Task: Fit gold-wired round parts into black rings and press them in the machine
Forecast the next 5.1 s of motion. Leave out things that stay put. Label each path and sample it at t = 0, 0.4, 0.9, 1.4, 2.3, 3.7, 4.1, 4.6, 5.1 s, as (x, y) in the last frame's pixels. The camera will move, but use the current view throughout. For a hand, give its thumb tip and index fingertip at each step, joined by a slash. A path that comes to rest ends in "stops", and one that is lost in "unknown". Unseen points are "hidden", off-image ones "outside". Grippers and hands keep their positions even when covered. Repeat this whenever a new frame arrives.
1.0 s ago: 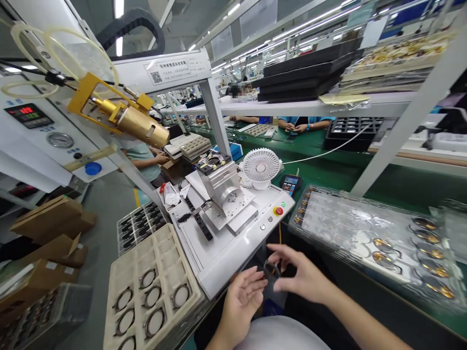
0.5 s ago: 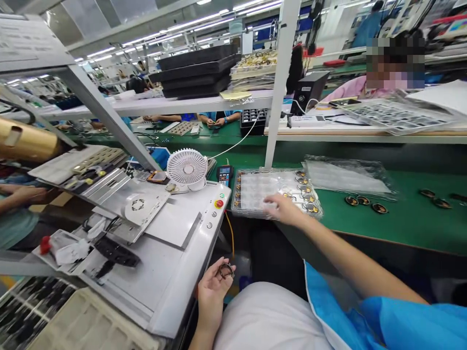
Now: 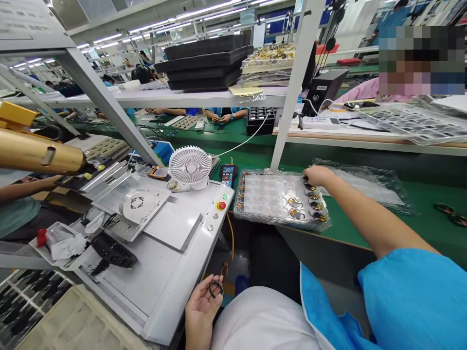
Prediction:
black ring: (216, 288) (229, 284) (211, 297) (207, 301) (210, 301) (220, 289) (205, 288) (208, 293) (208, 292)
gold-wired round part: hidden (263, 206) (210, 262) (208, 269) (190, 268) (212, 258) (209, 280) (209, 292) (209, 292)
left hand: (219, 292)/(212, 277) (235, 299)/(226, 263) (216, 316)/(207, 264) (205, 322)/(205, 269) (222, 311)/(191, 274) (229, 304)/(215, 271) (212, 303)/(198, 278) (218, 309)/(198, 285) (218, 310)/(199, 285)
right hand: (300, 178)/(302, 176) (261, 210)/(256, 197) (210, 257)/(203, 259) (210, 263)/(202, 271) (200, 248)/(203, 243) (204, 268)/(213, 262) (205, 290)/(217, 279) (207, 297)/(211, 279) (208, 297)/(211, 276)

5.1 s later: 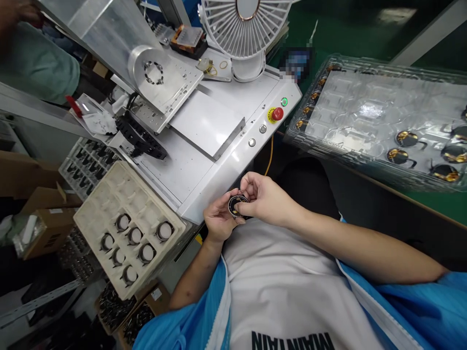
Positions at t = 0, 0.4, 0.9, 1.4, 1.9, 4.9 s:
black ring: (237, 205) (235, 206) (235, 206) (239, 205) (231, 195) hidden
gold-wired round part: (238, 205) (236, 206) (236, 206) (239, 205) (231, 195) hidden
left hand: (245, 222)/(227, 195) (244, 222)/(226, 195) (243, 220)/(224, 196) (244, 217)/(226, 196) (237, 210)/(222, 187) (107, 241)/(118, 235)
right hand: (236, 209)/(242, 192) (236, 212)/(242, 192) (232, 209)/(241, 191) (225, 208)/(246, 204) (236, 117)/(248, 120) outside

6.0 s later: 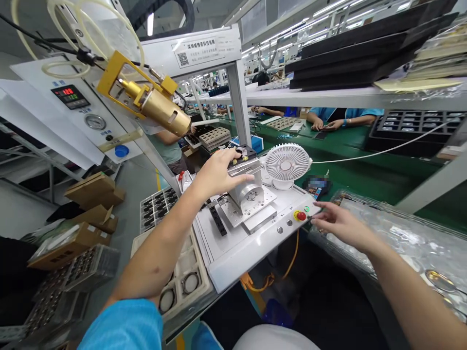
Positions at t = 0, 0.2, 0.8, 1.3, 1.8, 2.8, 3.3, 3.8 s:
black ring: (315, 219) (310, 230) (288, 274) (280, 288) (283, 297) (259, 309) (284, 321) (281, 320)
gold-wired round part: hidden (440, 277) (440, 277) (448, 277) (456, 277) (262, 272) (279, 268) (282, 281)
left hand: (252, 178)/(241, 159) (246, 182)/(238, 159) (274, 289)/(273, 266) (283, 295)/(279, 272) (283, 304)/(280, 282) (260, 326)/(256, 270) outside/(284, 283) (289, 346)/(286, 297)
right hand: (310, 218)/(309, 205) (301, 232)/(304, 211) (290, 291)/(286, 248) (398, 265)/(395, 258) (447, 277)/(435, 273) (272, 207)/(281, 205) (276, 271)/(271, 266) (279, 289)/(280, 284)

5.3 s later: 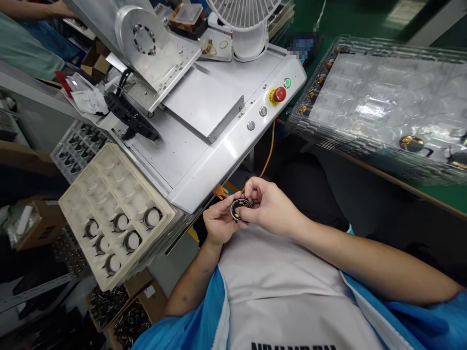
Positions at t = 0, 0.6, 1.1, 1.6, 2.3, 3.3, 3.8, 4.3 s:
black ring: (241, 210) (240, 206) (218, 199) (228, 199) (228, 199) hidden hidden hidden
black ring: (120, 223) (120, 223) (120, 223) (120, 223) (120, 223) (119, 226) (118, 227) (104, 227)
gold-wired round part: (242, 210) (240, 206) (218, 199) (228, 199) (228, 199) hidden hidden hidden
left hand: (249, 226)/(230, 199) (249, 220)/(231, 198) (224, 207)/(214, 190) (241, 209)/(212, 183) (240, 207)/(216, 184) (231, 212)/(232, 205) (137, 236)/(122, 223) (100, 244)/(111, 238)
right hand: (239, 214)/(247, 197) (230, 208)/(251, 205) (225, 108)/(243, 112) (220, 186)/(240, 184) (225, 203)/(242, 202) unknown

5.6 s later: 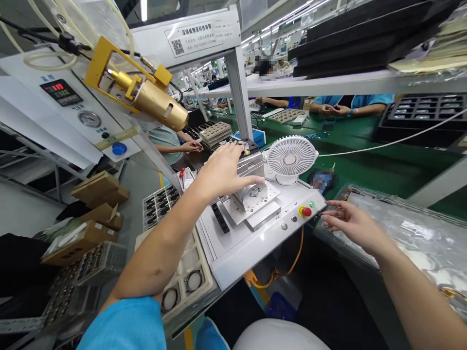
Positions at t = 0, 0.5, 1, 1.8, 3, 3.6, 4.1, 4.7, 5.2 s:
black ring: hidden hidden (310, 248) (281, 288) (272, 309) (263, 301) (290, 316) (288, 314) (266, 289)
gold-wired round part: hidden hidden outside outside (283, 274) (273, 269) (276, 261) (280, 269) (273, 283)
left hand: (260, 180)/(246, 152) (238, 257)/(240, 213) (282, 290)/(282, 270) (283, 295)/(278, 276) (271, 332)/(277, 274) (261, 315)/(265, 268) (299, 344)/(282, 274) (295, 343)/(290, 288) (271, 309)/(262, 274)
right hand: (320, 216)/(321, 205) (306, 229)/(311, 206) (301, 257)/(300, 228) outside (285, 275)/(275, 276) (278, 203)/(284, 202) (275, 273)/(271, 263) (280, 278)/(282, 274) (270, 289)/(281, 290)

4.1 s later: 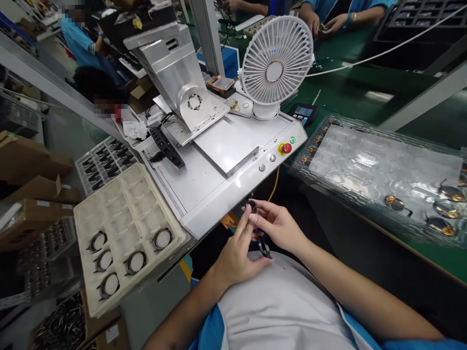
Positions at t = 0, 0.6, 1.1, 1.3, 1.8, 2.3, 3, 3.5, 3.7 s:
black ring: (263, 247) (261, 246) (241, 232) (243, 234) (245, 236) (242, 234) (224, 222) (237, 229) (235, 226)
gold-wired round part: (252, 206) (257, 215) (248, 237) (244, 238) (252, 236) (249, 232) (225, 228) (235, 241) (228, 238)
left hand: (271, 264)/(256, 215) (267, 264)/(264, 225) (245, 249)/(235, 220) (248, 252)/(235, 222) (250, 252)/(235, 223) (248, 252)/(232, 224) (231, 233)/(220, 213) (247, 242)/(226, 210) (246, 238)/(223, 208)
right hand: (250, 216)/(246, 207) (254, 220)/(256, 215) (245, 233)/(255, 230) (241, 239)/(253, 228) (243, 237)/(251, 224) (236, 237)/(248, 228) (236, 178)/(249, 179) (255, 141)/(264, 147) (245, 165)/(258, 171)

